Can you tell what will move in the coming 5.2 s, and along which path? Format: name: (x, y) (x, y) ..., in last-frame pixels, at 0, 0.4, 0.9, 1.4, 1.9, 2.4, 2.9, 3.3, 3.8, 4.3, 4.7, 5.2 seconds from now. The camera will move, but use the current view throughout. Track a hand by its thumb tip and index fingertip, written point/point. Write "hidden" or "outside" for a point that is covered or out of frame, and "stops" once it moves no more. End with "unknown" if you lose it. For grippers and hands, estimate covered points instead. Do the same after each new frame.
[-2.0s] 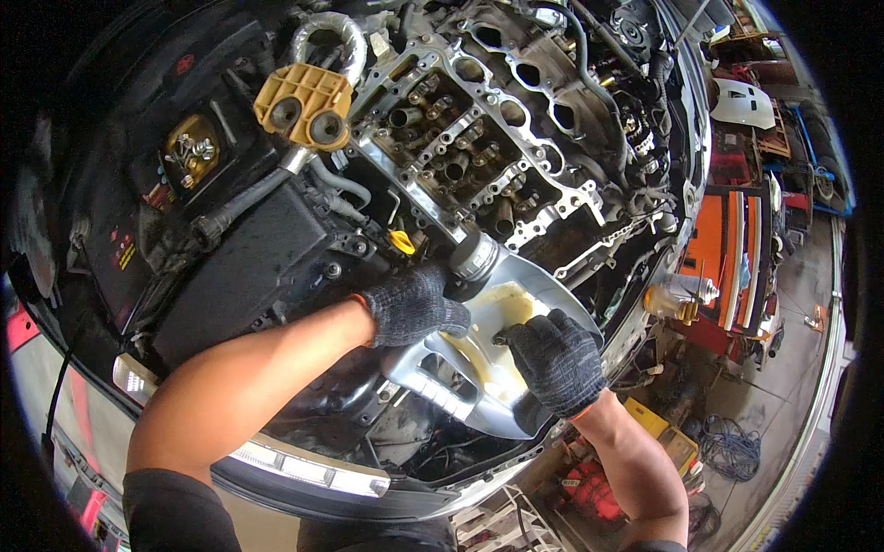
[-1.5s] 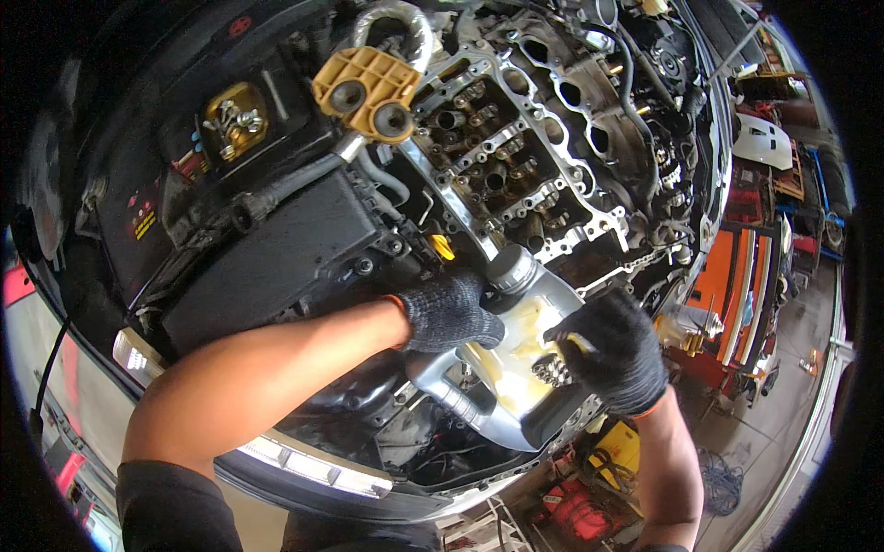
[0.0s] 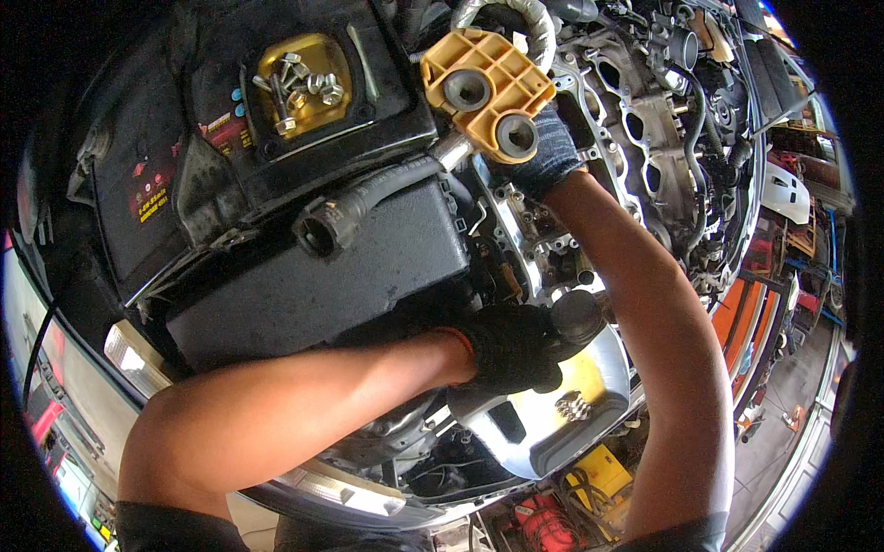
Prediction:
cut-open gray oil jug: (552, 389) (552, 389) (537, 385) (534, 384) (536, 386) (550, 395) (547, 392) (547, 391) (549, 393) (530, 383) (533, 383) (543, 392)
small metal rocker arm: hidden hidden hidden (558, 394) (549, 392) (595, 237) hidden hidden hidden hidden hidden hidden
small metal rocker arm: hidden hidden hidden hidden hidden hidden hidden hidden hidden (580, 411) (555, 395) (607, 310)
left hand: (540, 382)/(529, 366) (541, 382)/(530, 366) (522, 368)/(522, 332) (510, 368)/(512, 330) (520, 370)/(522, 329) (541, 373)/(538, 344) (548, 385)/(543, 366) (547, 386)/(541, 365) (545, 378)/(552, 353) (505, 364)/(512, 324) (509, 370)/(516, 333) (520, 372)/(524, 343)
right hand: (478, 132)/(471, 110) (506, 136)/(498, 113) (592, 417)/(592, 403) (570, 412)/(568, 397) (565, 406)/(564, 396) (613, 258)/(612, 230) (490, 150)/(480, 106) (477, 138)/(473, 97) (609, 192)/(610, 173) (584, 422)/(590, 411) (565, 412)/(567, 399) (620, 331)/(622, 310)

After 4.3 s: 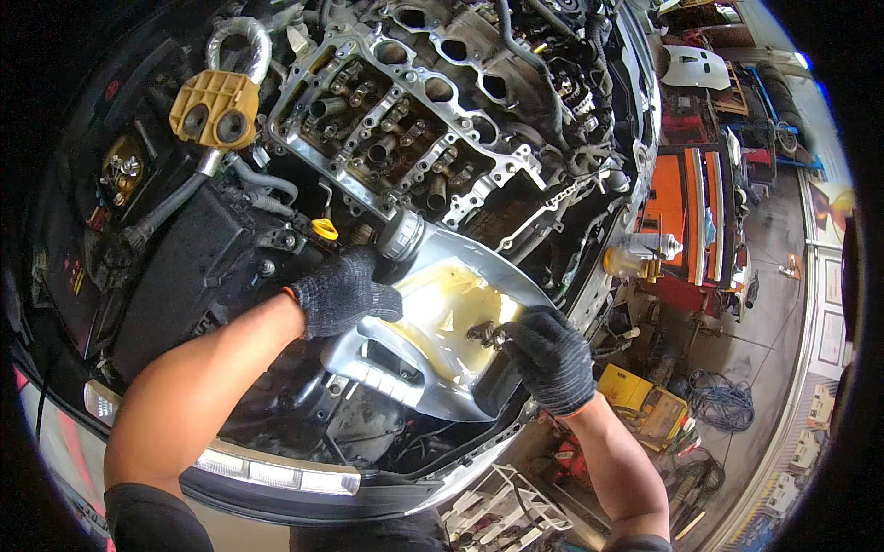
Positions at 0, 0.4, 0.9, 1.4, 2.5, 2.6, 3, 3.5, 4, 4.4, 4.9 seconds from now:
small metal rocker arm: (500, 334) (471, 328) (436, 218) (329, 137) hidden hidden hidden hidden hidden hidden hidden
small metal rocker arm: hidden hidden hidden hidden hidden hidden hidden hidden (497, 349) (486, 345) (495, 325)
left hand: (395, 314)/(393, 276) (399, 318)/(400, 282) (412, 316)/(413, 289) (426, 321)/(427, 306) (437, 317)/(433, 299) (437, 317)/(433, 299) (438, 319)/(431, 299) (431, 315)/(430, 294) (408, 314)/(405, 280) (408, 318)/(407, 278) (415, 322)/(406, 298)
right hand: (513, 344)/(510, 330) (490, 341)/(485, 327) (464, 232)/(447, 210) (355, 148)/(326, 129) (358, 166)/(339, 147) (361, 165)/(342, 146) (370, 162)/(352, 141) (430, 147)/(416, 125) (517, 359)/(510, 345) (500, 355)/(494, 341) (514, 341)/(506, 327)

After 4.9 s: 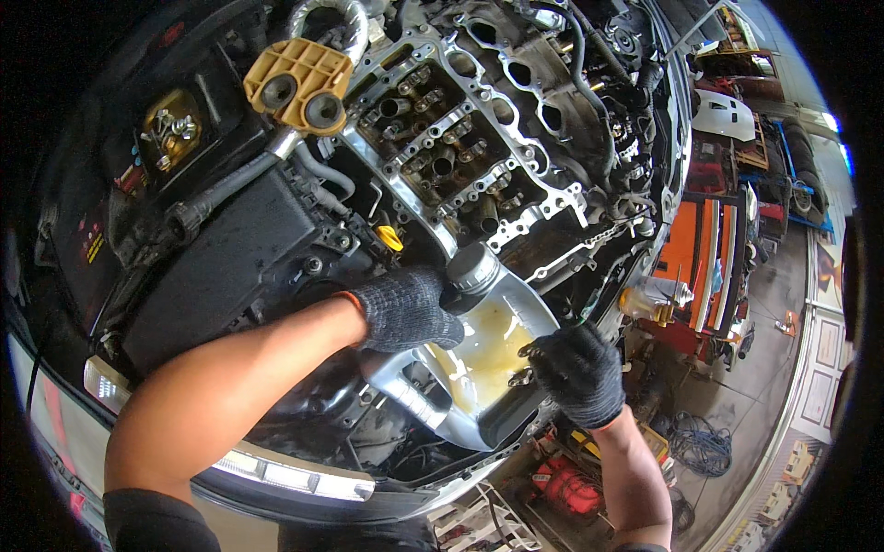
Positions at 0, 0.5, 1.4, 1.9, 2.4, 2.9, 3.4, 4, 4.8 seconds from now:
small metal rocker arm: (528, 352) (459, 186) hidden hidden hidden hidden hidden hidden hidden
small metal rocker arm: hidden (516, 382) (516, 382) (516, 382) (513, 383) (510, 368) (536, 273) (450, 193) hidden
left hand: (453, 339)/(442, 313) (464, 344)/(457, 324) (460, 345)/(456, 326) (451, 340)/(447, 309) (438, 335)/(434, 302) (443, 337)/(436, 306) (443, 350)/(436, 315) (454, 356)/(461, 323) (461, 354)/(461, 325)
right hand: (542, 368)/(538, 354) (477, 201)/(463, 169) (416, 177)/(387, 144) (567, 287)/(563, 270) (528, 393)/(524, 378) (521, 380)/(523, 369) (544, 289)/(548, 265) (461, 224)/(446, 198) (465, 224)/(446, 196)

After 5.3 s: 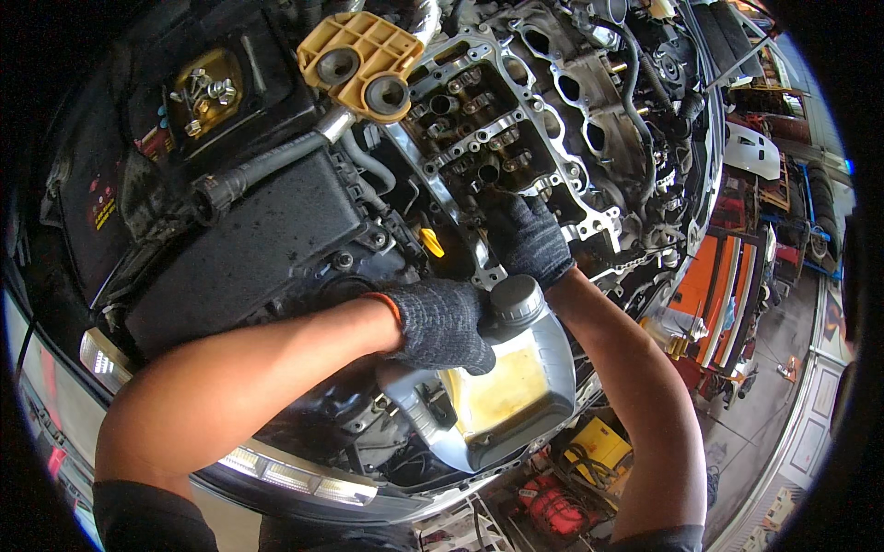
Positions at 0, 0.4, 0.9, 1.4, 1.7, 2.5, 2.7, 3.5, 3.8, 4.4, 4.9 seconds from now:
cut-open gray oil jug: (490, 379) (492, 379) (484, 371) (489, 368) (488, 367) (486, 368) (489, 367) (517, 433) (504, 419) (499, 395) (509, 398)
small metal rocker arm: hidden hidden hidden (499, 435) (498, 425) (497, 420) (497, 422) (562, 464) (544, 436) hidden hidden
left hand: (476, 364)/(479, 334) (481, 366)/(469, 335) (463, 354)/(460, 325) (466, 350)/(458, 318) (465, 347)/(455, 316) (467, 346)/(464, 325) (463, 336)/(466, 316) (447, 460)/(443, 431) (461, 455)/(449, 440) (456, 432)/(440, 416) (460, 440)/(449, 434)
right hand: (494, 232)/(484, 204) (585, 288)/(588, 270) (510, 447)/(504, 436) (500, 444)/(508, 430) (499, 445)/(505, 431) (498, 441)/(505, 422) (500, 442)/(508, 425) (573, 468)/(574, 465) (559, 432)/(557, 434) (521, 255)/(504, 242) (494, 231)/(468, 197)

